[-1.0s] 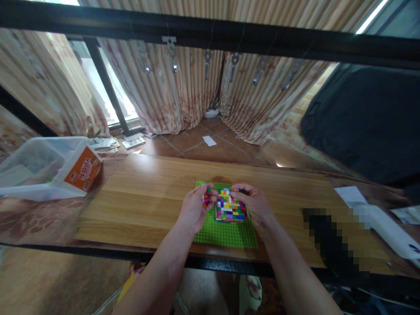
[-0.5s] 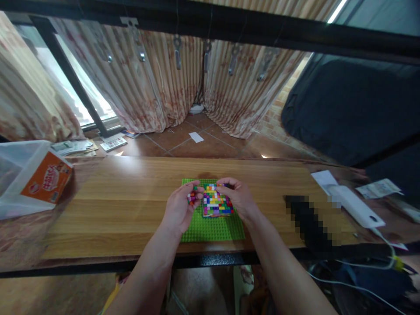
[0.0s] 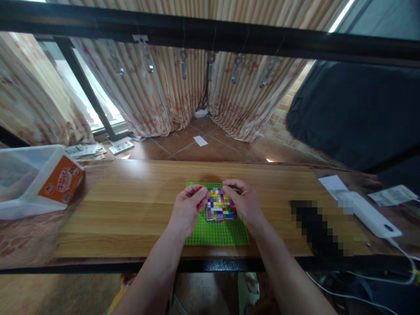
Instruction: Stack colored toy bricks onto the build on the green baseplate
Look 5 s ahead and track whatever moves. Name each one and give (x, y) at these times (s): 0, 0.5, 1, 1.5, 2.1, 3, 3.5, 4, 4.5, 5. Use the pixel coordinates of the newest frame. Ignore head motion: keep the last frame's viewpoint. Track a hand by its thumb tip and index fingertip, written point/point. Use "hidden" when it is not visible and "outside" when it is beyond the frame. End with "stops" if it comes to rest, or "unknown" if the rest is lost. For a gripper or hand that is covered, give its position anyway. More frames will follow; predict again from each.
small red brick: (199, 188) (211, 196) (213, 192) (212, 194) (230, 189) (224, 191) (226, 191) hidden hidden hidden
left hand: (211, 189)/(205, 191) (223, 200)/(221, 200) (216, 193)/(214, 199) (216, 193)/(214, 201) (207, 191)/(204, 195) (208, 190)/(204, 197) (208, 191)/(204, 198) (211, 189)/(206, 198) (215, 191)/(213, 201) (214, 190)/(211, 201)
right hand: (223, 188)/(221, 186) (215, 195)/(206, 194) (218, 193)/(211, 193) (214, 198)/(210, 199) (233, 187)/(230, 185) (224, 194)/(226, 190) (223, 194)/(225, 188) (232, 187)/(230, 181) (215, 196)/(209, 192) (215, 197)/(211, 194)

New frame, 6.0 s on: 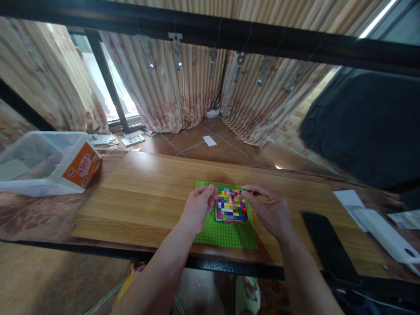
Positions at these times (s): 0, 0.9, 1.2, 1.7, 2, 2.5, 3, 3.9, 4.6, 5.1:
handful of small colored bricks: hidden (204, 197) (203, 197) (202, 197) (203, 197) (204, 198) (203, 198) (215, 202) (206, 199) (201, 197)
left hand: (218, 185)/(218, 193) (207, 189)/(209, 185) (207, 188)/(208, 185) (205, 186)/(207, 185) (205, 187)/(208, 186) (207, 188)/(209, 186) (205, 186)/(210, 186) (225, 187)/(225, 197) (232, 192)/(227, 203) (206, 185)/(206, 188)
right hand: (243, 193)/(240, 192) (243, 193)/(242, 192) (238, 196)/(239, 194) (237, 196)/(240, 191) (236, 197)/(239, 191) (236, 195)/(239, 191) (237, 196)/(238, 190) (231, 197)/(225, 193) (226, 201)/(221, 197) (247, 191)/(246, 190)

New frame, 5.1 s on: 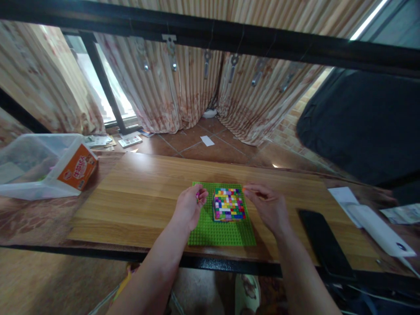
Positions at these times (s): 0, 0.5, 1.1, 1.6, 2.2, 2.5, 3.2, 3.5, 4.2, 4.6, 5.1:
handful of small colored bricks: (199, 197) (200, 201) hidden hidden (210, 198) (212, 201) (204, 198) (205, 198) hidden hidden hidden
left hand: (203, 185)/(203, 188) (205, 191)/(207, 184) (206, 191)/(209, 185) (209, 194)/(211, 186) (213, 186)/(217, 189) (219, 182)/(219, 199) (209, 183)/(214, 189) (210, 190)/(213, 190) stops
right hand: (244, 190)/(243, 190) (238, 194)/(239, 193) (238, 195)/(241, 186) (240, 192)/(243, 183) (226, 194)/(221, 191) (217, 197)/(211, 192) (246, 187)/(243, 188) (244, 194)/(241, 198) (240, 193)/(240, 195) (239, 194)/(239, 195) (243, 190)/(241, 189)

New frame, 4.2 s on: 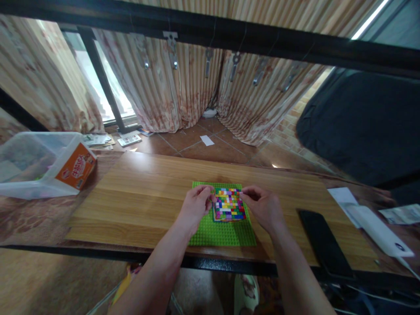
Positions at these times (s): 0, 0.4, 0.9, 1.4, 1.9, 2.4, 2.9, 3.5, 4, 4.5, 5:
small white brick: hidden hidden hidden hidden (208, 191) (214, 193) (226, 192) (217, 195) stops
left hand: (214, 188)/(215, 190) (213, 189)/(215, 190) (211, 188)/(214, 190) (212, 188)/(215, 190) (211, 190)/(218, 189) (217, 196)/(223, 191) (209, 186)/(212, 188) (212, 196)/(216, 202) stops
right hand: (240, 193)/(240, 195) (240, 194)/(239, 195) (243, 190)/(241, 189) (239, 190)/(237, 190) (243, 188)/(238, 188) (218, 196)/(214, 193) (227, 193)/(224, 195) (219, 196)/(217, 197) (221, 193)/(220, 197) (222, 191)/(222, 189) (221, 191)/(222, 189)

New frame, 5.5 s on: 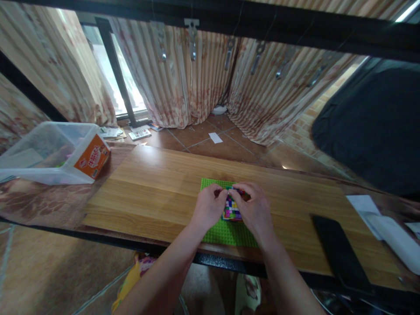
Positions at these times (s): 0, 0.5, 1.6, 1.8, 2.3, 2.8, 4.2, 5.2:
handful of small colored bricks: hidden hidden (215, 192) (216, 191) (220, 192) (211, 195) hidden (208, 196)
small orange brick: hidden hidden (216, 193) (218, 193) (227, 191) (235, 189) (236, 192) hidden
left hand: (226, 191)/(228, 198) (225, 191)/(227, 196) (203, 169)/(221, 175) (201, 168)/(223, 173) (203, 168)/(228, 174) (210, 176)/(221, 182) (233, 190)/(228, 190) (209, 171)/(219, 183)
right hand: (231, 190)/(231, 188) (232, 189)/(230, 188) (234, 192)/(229, 191) (225, 198)/(220, 197) (223, 199)/(215, 198) (237, 192)/(232, 191) (239, 192)/(236, 188) (241, 190)/(236, 188)

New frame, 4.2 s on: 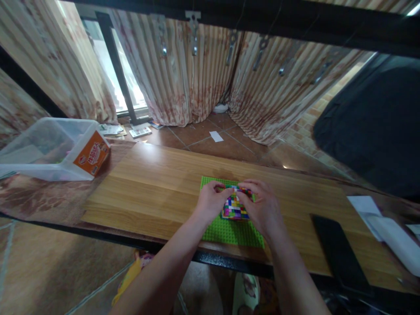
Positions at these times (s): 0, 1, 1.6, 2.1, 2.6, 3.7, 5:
handful of small colored bricks: hidden (207, 195) (219, 198) (218, 200) hidden hidden hidden
small magenta brick: hidden hidden (221, 192) (228, 192) (238, 189) (234, 190) hidden
left hand: (233, 189)/(228, 188) (209, 169)/(219, 182) (207, 166)/(233, 176) (209, 167)/(231, 177) (219, 183)/(222, 185) (233, 191)/(228, 187) (215, 173)/(222, 180)
right hand: (239, 191)/(236, 187) (241, 188)/(236, 187) (223, 194)/(218, 190) (232, 192)/(227, 193) (240, 190)/(238, 191) (234, 193)/(235, 192) (240, 189)/(236, 185)

